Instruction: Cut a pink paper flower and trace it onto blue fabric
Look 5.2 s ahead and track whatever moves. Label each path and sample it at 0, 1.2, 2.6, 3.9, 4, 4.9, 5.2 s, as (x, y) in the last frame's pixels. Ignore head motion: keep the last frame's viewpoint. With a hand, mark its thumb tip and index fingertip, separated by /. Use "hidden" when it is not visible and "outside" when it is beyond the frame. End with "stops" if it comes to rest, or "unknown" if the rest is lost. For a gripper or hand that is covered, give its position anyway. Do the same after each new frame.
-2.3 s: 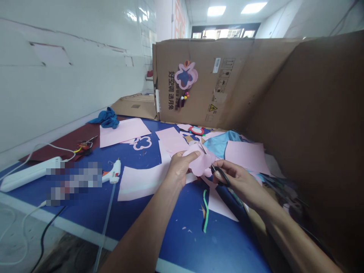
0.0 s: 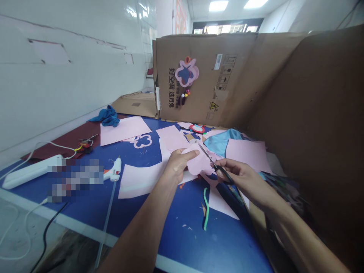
left hand: (201, 152)/(199, 150) (200, 151)/(197, 148) (201, 150)/(198, 148) (200, 152)/(197, 151) (200, 152)/(197, 152) (196, 145)/(193, 145) (199, 148)/(198, 150)

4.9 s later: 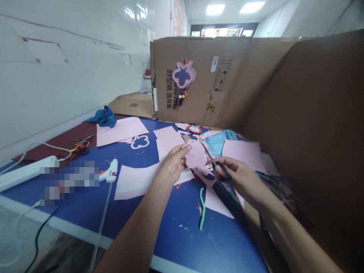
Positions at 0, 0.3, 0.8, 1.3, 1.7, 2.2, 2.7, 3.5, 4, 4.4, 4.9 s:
pink paper flower cutout: (196, 155) (198, 155) (191, 149) (192, 152) (193, 152) (192, 152) (192, 153) stops

